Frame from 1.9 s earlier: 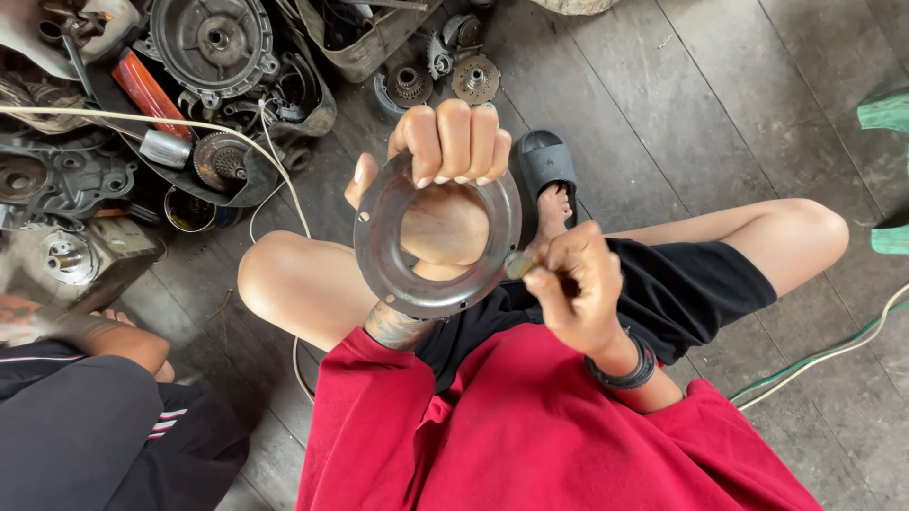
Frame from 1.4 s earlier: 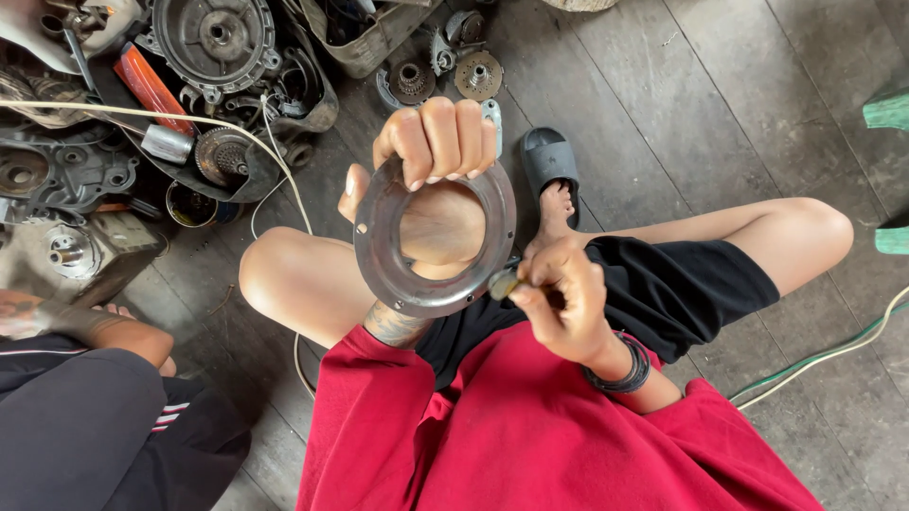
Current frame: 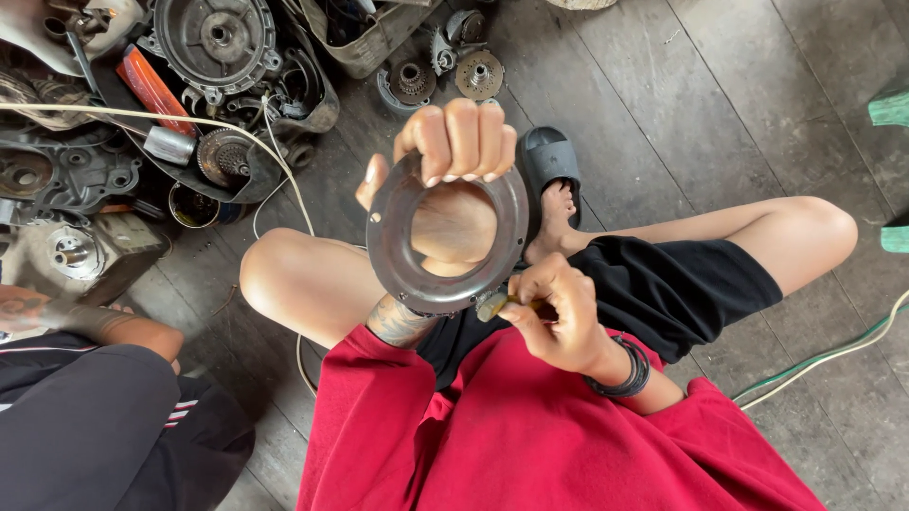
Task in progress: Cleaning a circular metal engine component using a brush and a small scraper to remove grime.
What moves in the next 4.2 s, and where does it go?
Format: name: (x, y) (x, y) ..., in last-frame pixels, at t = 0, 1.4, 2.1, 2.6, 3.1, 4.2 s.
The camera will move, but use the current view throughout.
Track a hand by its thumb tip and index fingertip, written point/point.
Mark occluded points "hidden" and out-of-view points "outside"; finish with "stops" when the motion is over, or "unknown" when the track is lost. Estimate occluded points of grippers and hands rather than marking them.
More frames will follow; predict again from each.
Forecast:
circular metal ring plate: (447, 227) (461, 221) (515, 209) (518, 183) (512, 136) outside
yellow-handled wire brush: (511, 304) (673, 225) (640, 188) (635, 133) (648, 30) outside
left hand: (378, 161)/(432, 184) (423, 126)/(464, 170) (414, 202)/(450, 144) (520, 317)/(505, 252) (702, 187)/(753, 155) (438, 24)/outside
right hand: (505, 302)/(529, 298) (739, 198)/(689, 170) (595, 180)/(599, 185) (581, 126)/(600, 154) (570, 26)/(590, 70) outside

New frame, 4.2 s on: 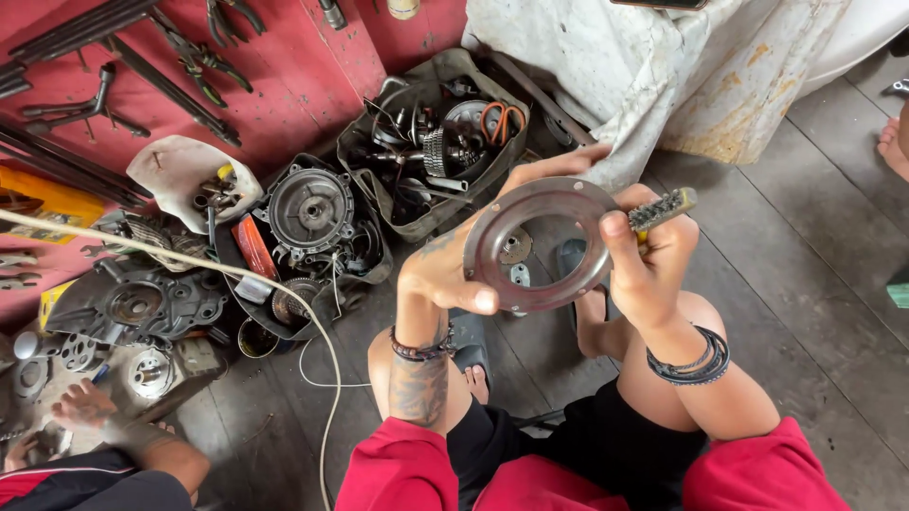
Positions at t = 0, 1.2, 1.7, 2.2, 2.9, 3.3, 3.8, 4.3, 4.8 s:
circular metal ring plate: (543, 246) (514, 248) (522, 257) (518, 250) (507, 248) (504, 252) (515, 261) stops
yellow-handled wire brush: (643, 227) (554, 227) (563, 234) (556, 270) (539, 287) (533, 304) (548, 297) (563, 286) (562, 295)
left hand: (482, 306)/(576, 165) (489, 257)/(560, 173) (480, 281)/(573, 186) (504, 315)/(550, 169) (481, 274)/(546, 161) (481, 272)/(553, 164) (493, 280)/(566, 172) stops
right hand: (608, 216)/(606, 234) (550, 232)/(559, 215) (559, 241)/(567, 227) (551, 272)/(586, 238) (532, 287)/(549, 249) (524, 303)/(536, 277) (538, 301)/(558, 264) (563, 288)/(585, 251) (558, 294)/(580, 264)

